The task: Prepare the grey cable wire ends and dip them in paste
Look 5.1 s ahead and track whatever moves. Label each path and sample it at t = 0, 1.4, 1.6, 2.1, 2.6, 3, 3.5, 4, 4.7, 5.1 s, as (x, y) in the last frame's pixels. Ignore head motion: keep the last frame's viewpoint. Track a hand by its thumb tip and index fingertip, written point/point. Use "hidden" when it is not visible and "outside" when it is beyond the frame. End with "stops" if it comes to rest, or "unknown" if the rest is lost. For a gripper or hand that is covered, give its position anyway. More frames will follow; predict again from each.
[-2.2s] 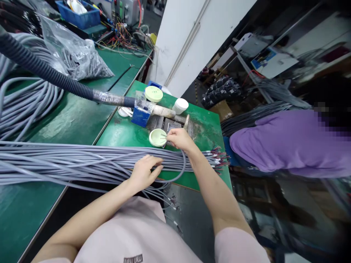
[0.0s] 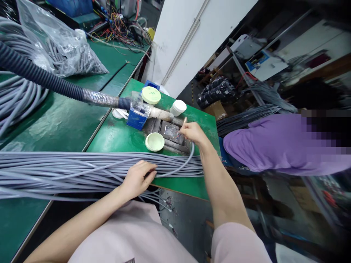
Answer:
grey cable with coloured wire ends: (185, 164) (185, 212) (186, 212) (185, 209) (186, 189) (184, 170) (180, 165) (183, 166) (190, 206) (190, 213)
left hand: (155, 171)/(159, 168) (179, 181)/(174, 180) (179, 180)/(173, 181) (181, 178)/(175, 178) (182, 172)/(178, 168) (167, 168)/(168, 166) (167, 168)/(168, 165) (166, 168)/(168, 165) (186, 177)/(180, 177) (186, 182)/(182, 181)
right hand: (180, 132)/(181, 134) (180, 178)/(180, 182) (177, 179)/(177, 183) (182, 173)/(180, 177) (186, 151)/(187, 156) (181, 135)/(184, 139) (176, 133)/(181, 137) (180, 131)/(184, 135) (189, 175)/(188, 177) (190, 180)/(189, 179)

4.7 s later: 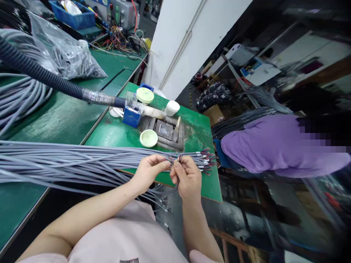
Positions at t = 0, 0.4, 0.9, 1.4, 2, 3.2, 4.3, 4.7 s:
grey cable with coloured wire ends: hidden hidden hidden hidden (169, 203) (166, 186) (175, 203) (163, 168)
left hand: (172, 162)/(168, 164) (172, 167)/(169, 168) (169, 166)/(166, 166) (168, 164)/(168, 163) (167, 179)/(167, 172) (161, 167)/(156, 168) (162, 177)/(163, 180) (158, 165)/(155, 164)
right hand: (175, 162)/(175, 165) (176, 166)/(176, 166) (177, 166)/(176, 169) (185, 169)/(185, 166) (178, 205)/(172, 202) (161, 187)/(155, 182) (167, 174)/(155, 172) (164, 159)/(162, 162)

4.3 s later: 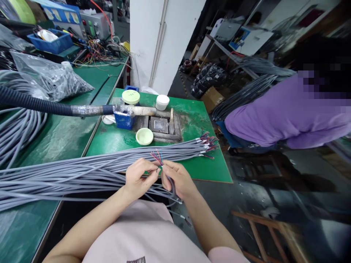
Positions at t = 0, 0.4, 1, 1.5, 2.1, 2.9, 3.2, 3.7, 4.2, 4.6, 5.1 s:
grey cable with coloured wire ends: (173, 191) (157, 162) (166, 167) (167, 164) (168, 159) (166, 162) (167, 165) (168, 159) (168, 158) (170, 157) (171, 158)
left hand: (157, 170)/(158, 173) (152, 160)/(150, 159) (138, 162)/(139, 158) (134, 162)/(136, 159) stops
right hand: (162, 166)/(152, 167) (156, 152)/(156, 156) (147, 133)/(147, 136) (152, 126)/(153, 130) (161, 124)/(163, 125) (149, 130)/(150, 134) (146, 134)/(147, 136) (160, 123)/(162, 125) (160, 125)/(162, 126) (163, 121)/(164, 125) (163, 124)/(166, 127)

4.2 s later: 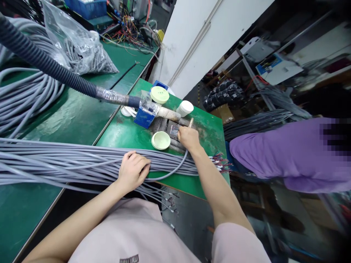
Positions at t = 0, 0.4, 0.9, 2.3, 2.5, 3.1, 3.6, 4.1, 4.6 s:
grey cable with coloured wire ends: (178, 167) (182, 168) (187, 172) (185, 176) (184, 175) (180, 173) stops
right hand: (179, 131)/(180, 133) (186, 129)/(185, 133) (189, 134)/(190, 138) (187, 139)/(187, 142) (186, 138)/(185, 140) stops

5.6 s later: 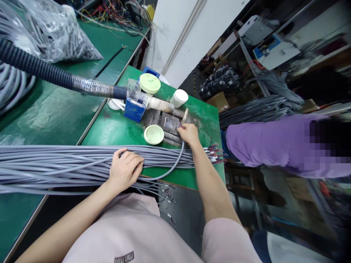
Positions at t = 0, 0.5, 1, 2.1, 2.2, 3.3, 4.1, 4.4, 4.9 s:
grey cable with coloured wire ends: (175, 164) (176, 165) (178, 168) (177, 167) (177, 167) (182, 169) (175, 195) stops
left hand: (141, 162)/(144, 161) (141, 162)/(145, 161) (141, 162)/(144, 161) (141, 162)/(144, 161) (141, 162)/(145, 161) (141, 162)/(144, 161) (173, 170)/(172, 168) (177, 176)/(171, 176) (178, 178)/(170, 179)
right hand: (180, 129)/(179, 133) (183, 129)/(181, 132) (179, 128)/(180, 133) (176, 130)/(175, 133) (176, 130)/(175, 131) (182, 133)/(182, 137) (162, 156)/(161, 139) (167, 163)/(167, 153) (165, 162)/(169, 166)

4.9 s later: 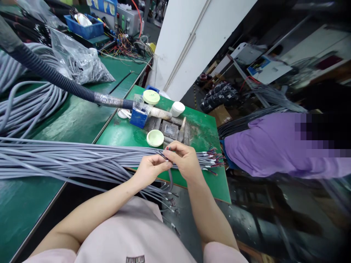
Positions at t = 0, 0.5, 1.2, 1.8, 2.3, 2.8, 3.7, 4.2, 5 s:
grey cable with coloured wire ends: (171, 180) (167, 181) (166, 178) (168, 178) (166, 176) (168, 175) (171, 160) (173, 158) (170, 145)
left hand: (174, 165)/(168, 168) (168, 162)/(164, 151) (161, 161)/(155, 155) (165, 164)/(161, 158) (163, 160)/(159, 155) (159, 144)/(155, 139) (130, 148)/(132, 145) stops
right hand: (163, 152)/(166, 155) (168, 151)/(169, 154) (170, 153)/(169, 154) (164, 144)/(164, 152) (166, 142)/(164, 148) (160, 164)/(154, 160) (162, 128)/(160, 130) (167, 126)/(164, 128) (183, 122)/(181, 123)

